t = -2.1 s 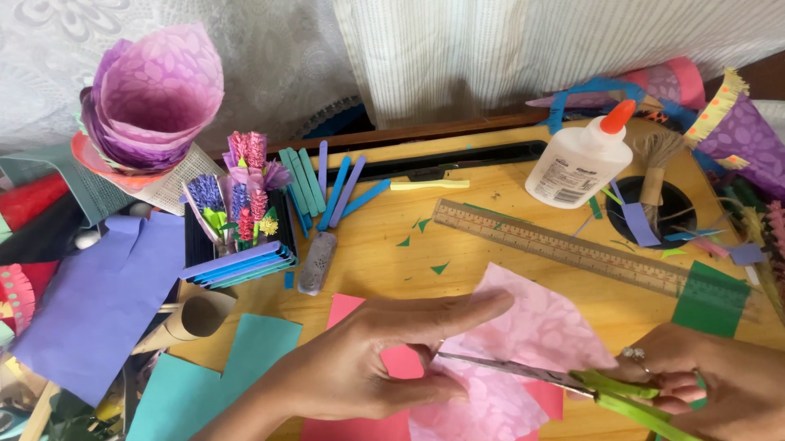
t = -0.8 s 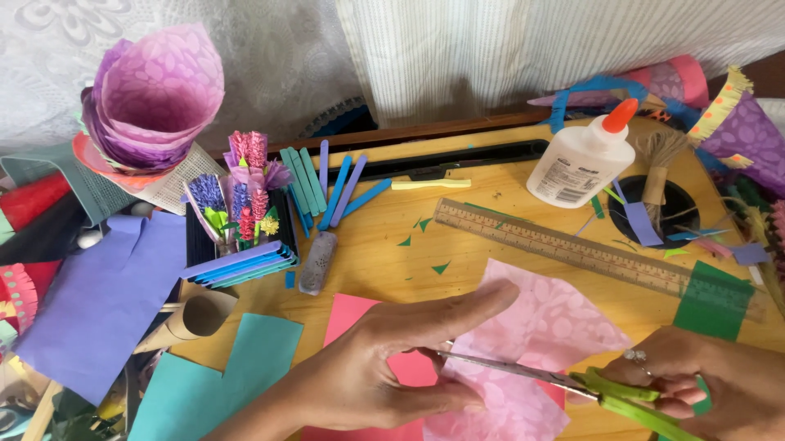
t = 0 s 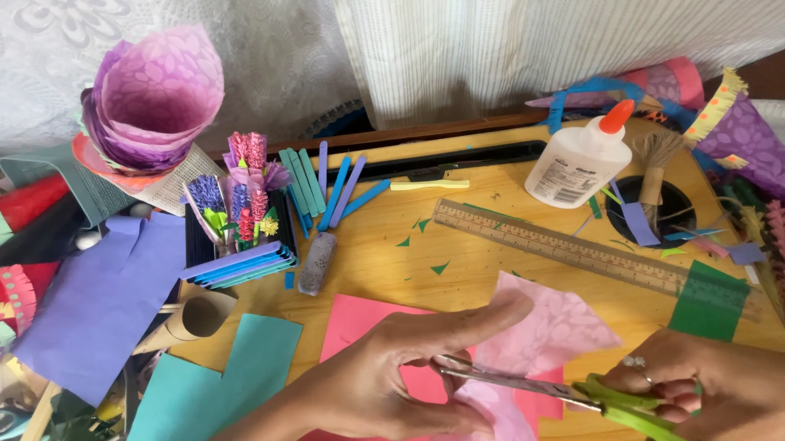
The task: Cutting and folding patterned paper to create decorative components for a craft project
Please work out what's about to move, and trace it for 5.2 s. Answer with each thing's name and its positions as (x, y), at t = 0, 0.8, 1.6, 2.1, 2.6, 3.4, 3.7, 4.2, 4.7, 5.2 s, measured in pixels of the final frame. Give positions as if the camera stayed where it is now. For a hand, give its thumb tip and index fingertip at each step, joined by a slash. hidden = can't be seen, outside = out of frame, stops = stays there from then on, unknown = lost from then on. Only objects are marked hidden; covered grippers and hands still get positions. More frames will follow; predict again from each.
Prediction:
green-handled scissors: (577, 396) (587, 353) (559, 321) stops
small pink patterned paper piece: (498, 413) (434, 388) (500, 240) (510, 216) (518, 231) (472, 246) (471, 240) (475, 237) (465, 223) (471, 224)
L-shaped pink patterned paper sheet: (549, 326) (519, 303) stops
left hand: (484, 428)/(517, 305) (431, 371)/(392, 249) (483, 265)/(463, 186) (462, 250)/(457, 216) (494, 289)/(490, 234) (477, 256)/(453, 264) (472, 250)/(459, 260) (482, 257)/(485, 240) (472, 247)/(474, 240) (476, 257)/(471, 253)
right hand: (620, 410)/(641, 424) (662, 389)/(629, 337) (537, 234)/(533, 260) (521, 236)/(527, 247) (510, 256)/(522, 254) (502, 264)/(489, 281) (491, 278)/(488, 284) (501, 270)/(490, 268) (494, 271)/(475, 266) (486, 283)/(473, 271)

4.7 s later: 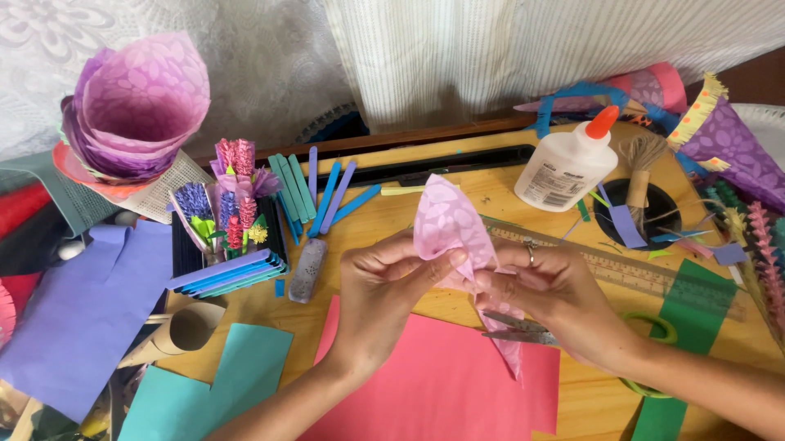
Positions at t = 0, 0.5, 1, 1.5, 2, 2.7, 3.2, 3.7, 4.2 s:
small pink patterned paper piece: (454, 233) (460, 233) (454, 234) (440, 238) (439, 250) (442, 253) (445, 236) (494, 255) (485, 246)
left hand: (461, 258)/(463, 249) (465, 267)/(460, 262) (448, 251)/(448, 246) (451, 256)/(438, 261) (435, 255)/(437, 263) (479, 292)/(464, 274) (464, 270)/(462, 250) (499, 299)/(495, 290) (475, 267)/(494, 276)
right hand: (483, 280)/(464, 275) (475, 292)/(463, 279) (525, 260)/(489, 245) (497, 271)/(488, 262) (512, 272)/(511, 258) (506, 275)/(508, 258) (529, 278)/(549, 261) (494, 275)/(489, 263) (516, 252)/(504, 239)

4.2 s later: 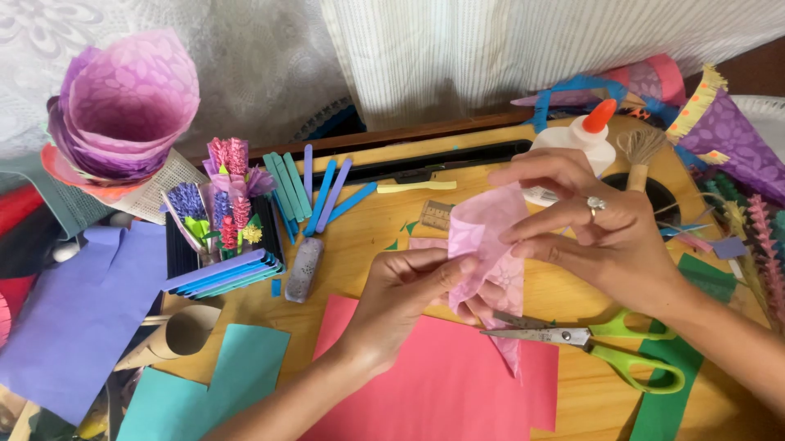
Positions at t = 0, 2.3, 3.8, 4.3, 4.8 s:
small pink patterned paper piece: (483, 243) (524, 276) (518, 277) (495, 260) (495, 255)
left hand: (473, 265)/(493, 273) (453, 295)/(451, 295) (499, 314)/(507, 282) (478, 282)/(477, 279) (494, 300)/(495, 282)
right hand: (515, 249)/(502, 236) (524, 315)/(528, 297) (533, 257)/(508, 278) (499, 283)/(482, 227) (496, 266)/(496, 268)

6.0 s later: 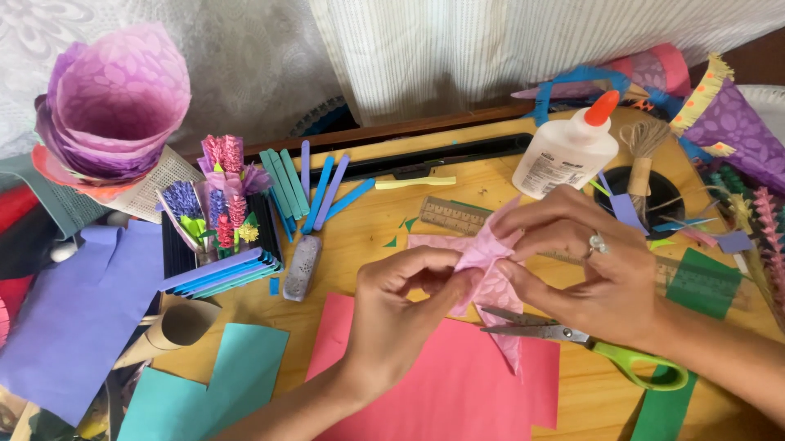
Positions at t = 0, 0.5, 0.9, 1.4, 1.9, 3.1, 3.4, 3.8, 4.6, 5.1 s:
small pink patterned paper piece: (485, 254) (498, 221) (499, 231) (501, 240) (501, 256) (477, 242) (446, 239) (442, 236) (453, 340) (453, 320)
left hand: (478, 275)/(477, 273) (475, 279)/(481, 252) (473, 281)/(487, 261) (475, 281)/(480, 276) (498, 307)/(496, 303) (466, 265)/(485, 272) (455, 266)/(458, 244) (437, 254)/(445, 265) (456, 332)/(435, 269) (462, 328)/(431, 319)
right hand: (501, 263)/(516, 260) (526, 233)/(520, 228) (506, 253)/(513, 223) (514, 241)/(529, 232) (503, 252)/(515, 248) (498, 251)/(512, 190) (477, 296)/(483, 250) (477, 290)/(490, 267) (445, 308)/(434, 294) (477, 342)/(457, 320)

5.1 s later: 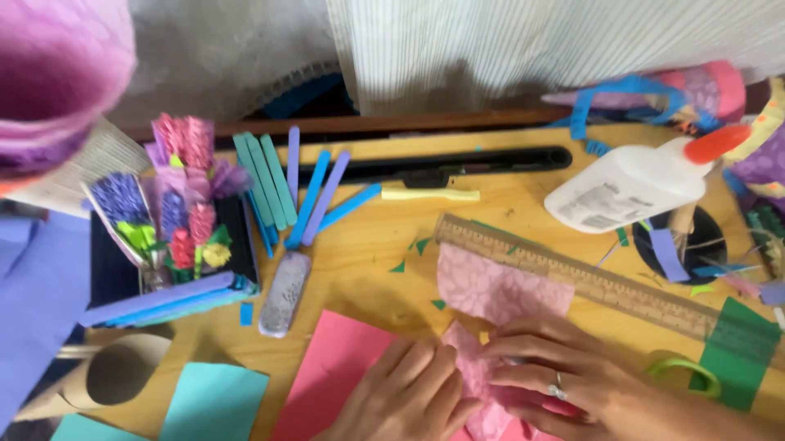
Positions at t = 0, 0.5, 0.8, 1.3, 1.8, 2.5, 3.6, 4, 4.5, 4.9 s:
small pink patterned paper piece: (478, 380) (474, 383) (471, 381) (468, 376) (467, 373) (472, 378) (451, 371) (447, 367) (454, 370) (456, 368)
left hand: (489, 392)/(448, 374) (473, 395)/(451, 372) (460, 388)/(450, 368) (436, 426)/(465, 407) (443, 431)/(478, 417) outside/(477, 432) (425, 426)/(451, 411) (423, 428)/(457, 400) (411, 428)/(460, 419) (428, 431)/(459, 405)
right hand: (509, 413)/(485, 383) (512, 433)/(480, 400) outside/(483, 400) (519, 429)/(482, 392) (519, 421)/(477, 385) (529, 405)/(477, 375) (463, 374)/(450, 361) (452, 369)/(434, 335) (474, 364)/(455, 356) (479, 384)/(464, 379)

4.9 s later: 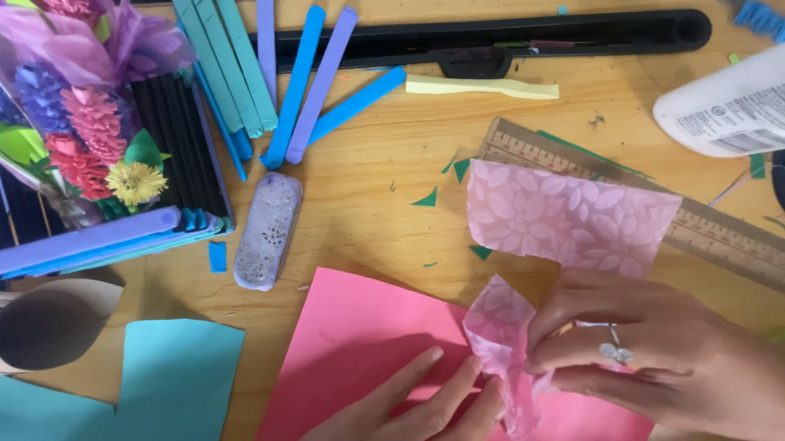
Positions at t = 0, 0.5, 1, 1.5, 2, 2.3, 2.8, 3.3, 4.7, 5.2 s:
small pink patterned paper piece: (508, 350) (498, 346) (495, 345) (496, 346) (565, 364) (627, 409) outside outside outside outside
left hand: (462, 419)/(506, 392) (473, 413)/(507, 390) (488, 406)/(514, 375) (475, 409)/(515, 398) outside/(566, 436) outside outside outside outside outside
right hand: (548, 387)/(526, 377) (509, 365)/(489, 336) (494, 350)/(476, 323) (494, 354)/(501, 358) (603, 398)/(612, 392) outside outside outside outside outside

